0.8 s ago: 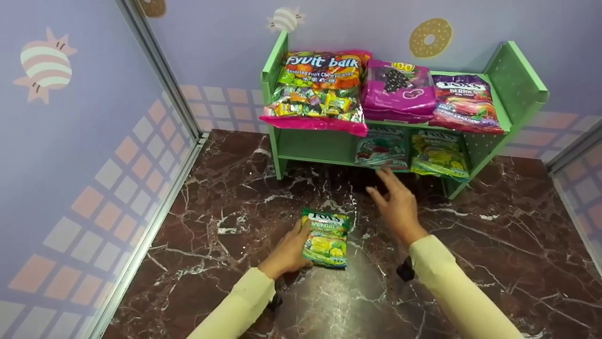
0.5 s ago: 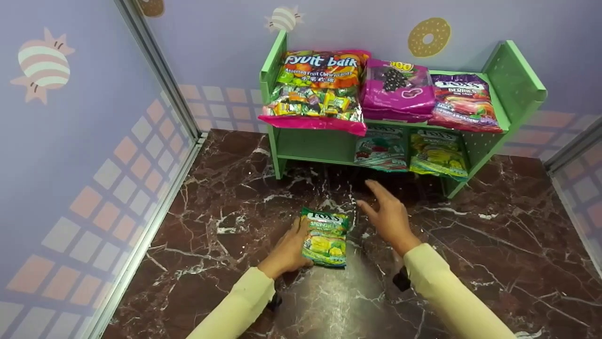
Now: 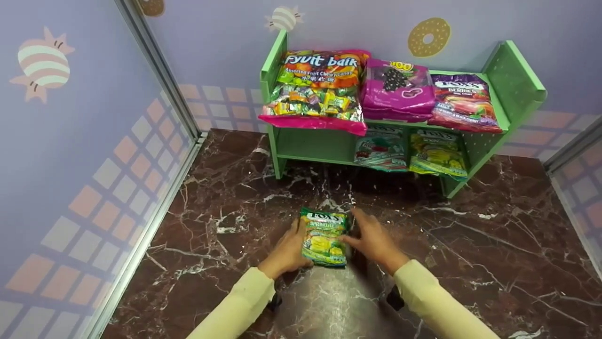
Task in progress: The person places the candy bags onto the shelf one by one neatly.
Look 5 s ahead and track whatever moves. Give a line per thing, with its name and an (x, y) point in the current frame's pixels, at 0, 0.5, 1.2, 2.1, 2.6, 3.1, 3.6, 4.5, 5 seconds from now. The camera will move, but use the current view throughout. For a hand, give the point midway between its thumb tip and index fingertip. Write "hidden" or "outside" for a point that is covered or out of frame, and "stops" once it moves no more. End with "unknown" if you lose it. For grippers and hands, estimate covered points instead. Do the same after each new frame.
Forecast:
green and yellow candy bag: (325, 238) (323, 237) (324, 237) (321, 230) (321, 224) (322, 214) (320, 205) (320, 189) (320, 182)
left hand: (305, 236) (305, 237) (305, 238) (304, 231) (304, 225) (304, 216) (302, 207) (301, 191) (302, 182)
right hand: (341, 218) (334, 237) (333, 240) (332, 233) (333, 227) (332, 218) (332, 209) (331, 192) (332, 184)

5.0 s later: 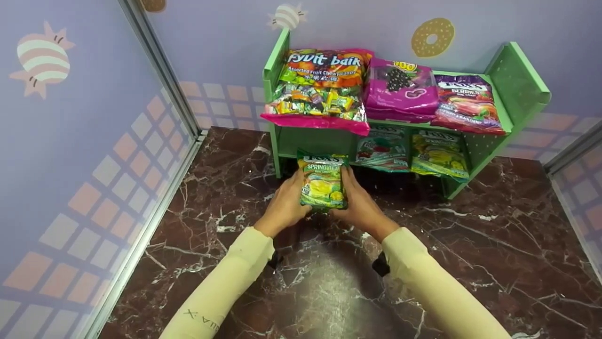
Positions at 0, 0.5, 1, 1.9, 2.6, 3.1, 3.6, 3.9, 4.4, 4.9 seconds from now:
green and yellow candy bag: (322, 182) (320, 177) (322, 172) (321, 161) (321, 153) (319, 152) (319, 152) (318, 152) (319, 147) (319, 145)
left hand: (304, 182) (304, 177) (304, 172) (307, 160) (313, 164) (318, 171) (321, 174) (322, 176) (321, 171) (321, 166)
right hand: (333, 184) (331, 178) (330, 173) (329, 163) (329, 157) (328, 156) (331, 157) (331, 156) (334, 162) (344, 178)

